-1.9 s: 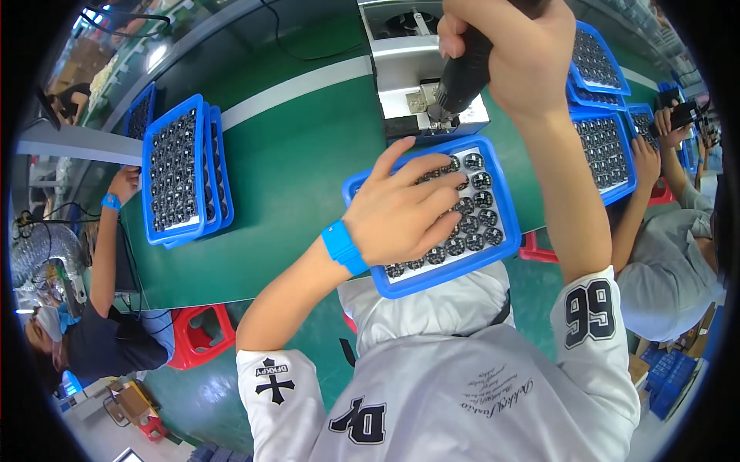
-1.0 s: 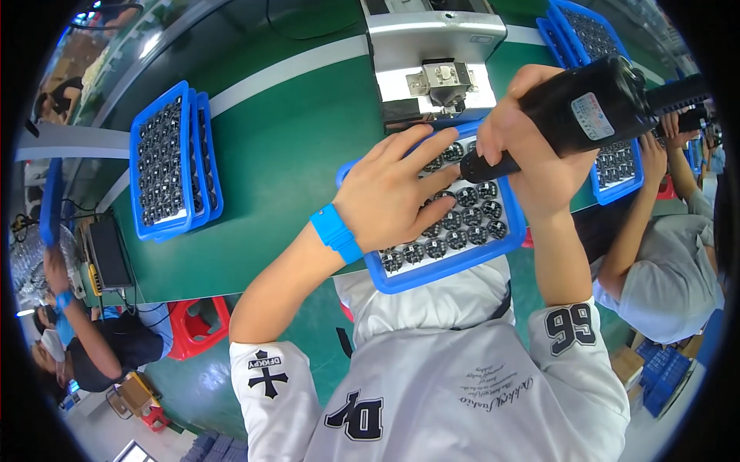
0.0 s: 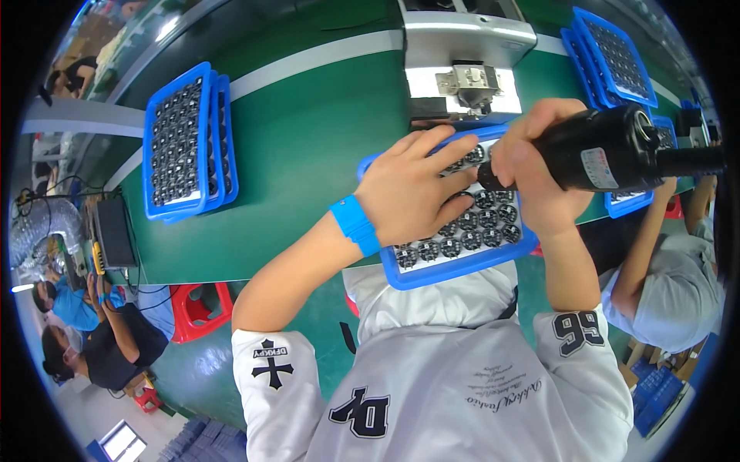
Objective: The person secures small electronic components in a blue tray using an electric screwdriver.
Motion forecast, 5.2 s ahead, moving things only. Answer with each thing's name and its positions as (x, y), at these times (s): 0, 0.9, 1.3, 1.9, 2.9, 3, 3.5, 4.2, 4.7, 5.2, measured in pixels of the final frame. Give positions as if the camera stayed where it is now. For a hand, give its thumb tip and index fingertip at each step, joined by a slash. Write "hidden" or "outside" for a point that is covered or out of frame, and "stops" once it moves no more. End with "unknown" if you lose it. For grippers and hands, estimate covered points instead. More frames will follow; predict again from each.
black electric screwdriver: (575, 154) (528, 31) (545, 39) (545, 60) (589, 177) (583, 172) (579, 160) (510, 35) (618, 193) (588, 190)
left hand: (466, 203)/(469, 177) (453, 196)/(459, 170) (438, 197)/(444, 172) (437, 206)/(441, 179) (477, 229)/(480, 204) (477, 229)/(479, 204) (478, 228)/(482, 203) (482, 228)/(479, 200) (461, 220)/(484, 202) (455, 214)/(474, 200)
right hand: (506, 137)/(530, 120) outside outside (517, 29)/(513, 8) (538, 155)/(560, 126) (528, 150)/(550, 126) (523, 142)/(543, 116) outside (621, 181)/(620, 116) (541, 167)/(559, 130)

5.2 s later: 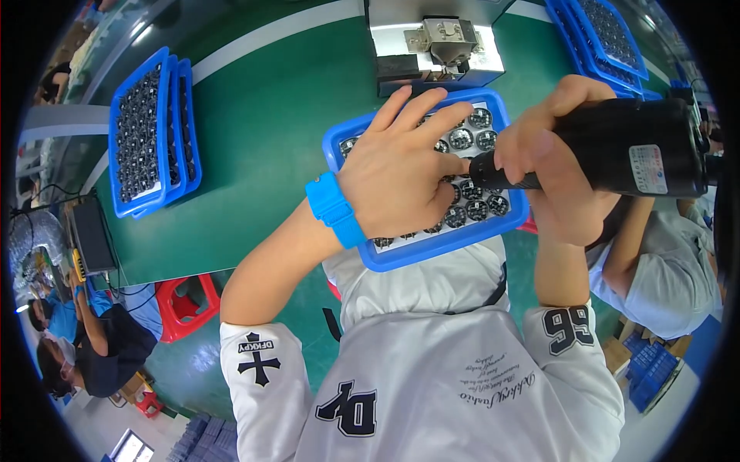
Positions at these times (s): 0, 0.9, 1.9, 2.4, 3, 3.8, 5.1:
black electric screwdriver: (590, 152) (583, 164) outside (619, 170) (599, 182) (586, 197) outside
left hand: (437, 186)/(458, 171) (434, 183)/(464, 168) (396, 203)/(441, 171) (426, 225)/(461, 200) unknown
right hand: (534, 126)/(552, 85) (503, 150)/(538, 125) unknown

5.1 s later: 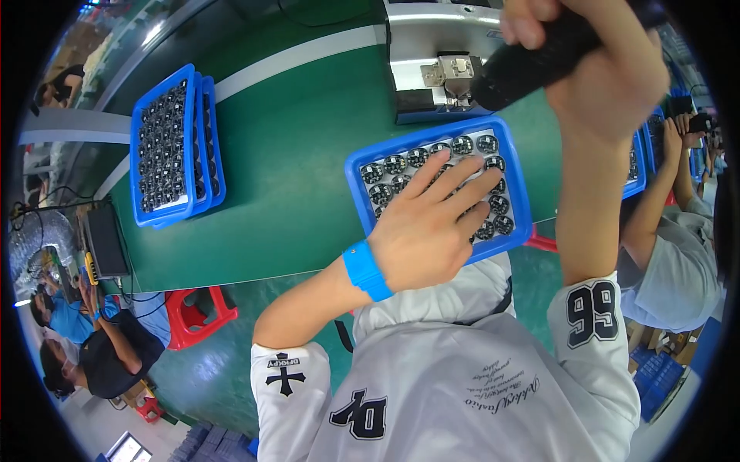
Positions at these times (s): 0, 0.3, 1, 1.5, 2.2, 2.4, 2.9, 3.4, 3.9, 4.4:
black electric screwdriver: (561, 49) (617, 113) (622, 137) (629, 183) (599, 240) (597, 240) (582, 224) (577, 236) (582, 232) (595, 90)
left hand: (456, 236)/(482, 213) (457, 187)/(464, 161) (462, 187)/(466, 176) (463, 198)/(464, 189) (458, 250)/(468, 219) (462, 252)/(478, 216) (464, 253)/(475, 214) (466, 257)/(475, 211) (466, 258)/(476, 213) (480, 247)/(469, 206)
right hand: outside (648, 51)/(620, 6) (659, 100)/(644, 38) (657, 177)/(662, 103) (604, 229)/(620, 173) (600, 240)/(619, 184) (567, 215)/(584, 166) (516, 218)/(554, 191) (539, 217)/(567, 187) (638, 47)/(621, 6)

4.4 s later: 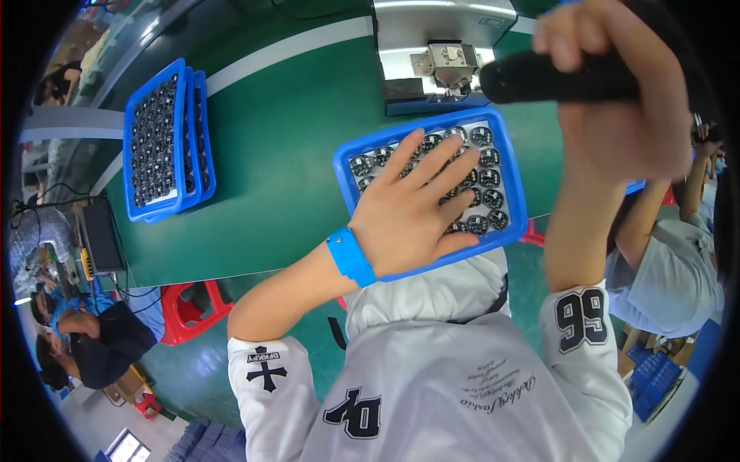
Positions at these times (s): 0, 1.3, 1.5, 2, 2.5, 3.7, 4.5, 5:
black electric screwdriver: (590, 76) (602, 243) (596, 235) (582, 229) (576, 227) (565, 33) (478, 7) (618, 184)
left hand: (472, 244)/(461, 200) (466, 264)/(472, 229) (466, 262)/(472, 227) (473, 261)/(470, 226) (475, 261)/(473, 226) (469, 251)/(472, 226) unknown
right hand: (635, 29)/outside (594, 234)/(613, 182) (586, 227)/(602, 174) (559, 214)/(579, 168) (547, 218)/(572, 178) outside outside (635, 179)/(631, 93)

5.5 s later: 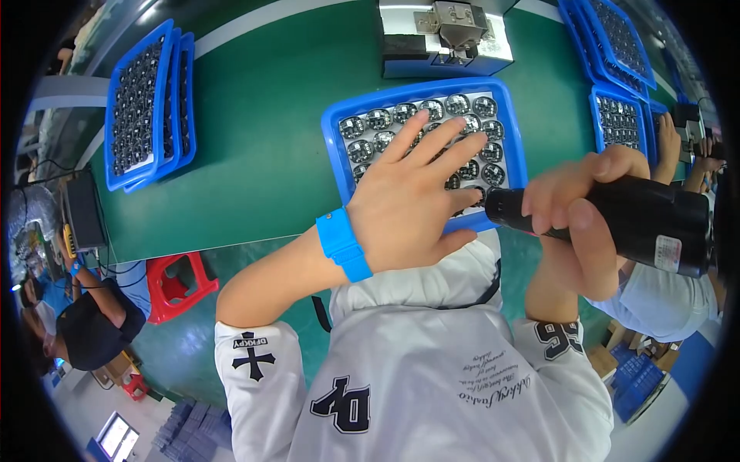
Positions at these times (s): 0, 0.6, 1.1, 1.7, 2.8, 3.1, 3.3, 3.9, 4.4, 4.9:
black electric screwdriver: (601, 217) (590, 230) (581, 237) (578, 207) (636, 206) (629, 205) (629, 210) (619, 193) stops
left hand: (464, 235)/(474, 201) (464, 236)/(472, 202) (464, 235)/(473, 201) (459, 231)/(467, 199) (462, 141)/(461, 132) (452, 140)/(447, 133) (437, 134)/(434, 118) (360, 191)/(361, 166) (406, 186)/(406, 169) (406, 174)/(402, 160)
right hand: (577, 213)/(601, 148) (547, 219)/(587, 171) (525, 226)/(568, 192) (527, 210)/(561, 158) (680, 249)/(641, 151) (675, 245)/(631, 149) (675, 246)/(629, 152) (676, 245)/(637, 139) (669, 247)/(632, 137) (666, 251)/(634, 141)

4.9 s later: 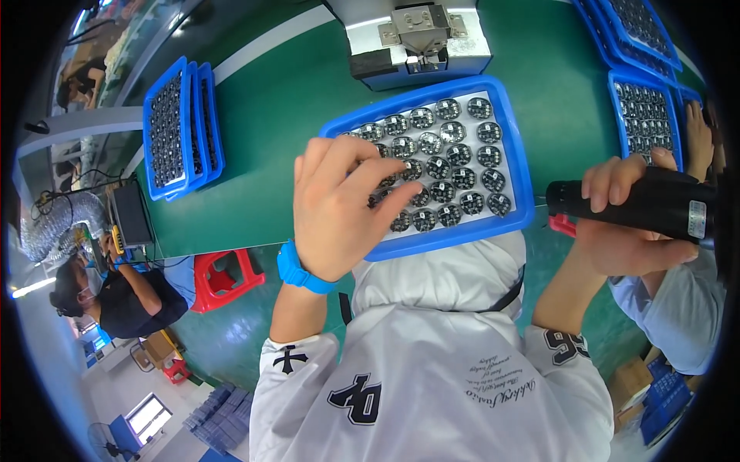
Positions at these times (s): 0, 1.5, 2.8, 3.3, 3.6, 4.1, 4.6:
left hand: (404, 183)/(397, 171) (428, 131)/(421, 123) (395, 181)/(395, 163) (405, 211)/(404, 199) (412, 213)/(408, 206) (417, 241)/(415, 223) (408, 239)/(404, 220)

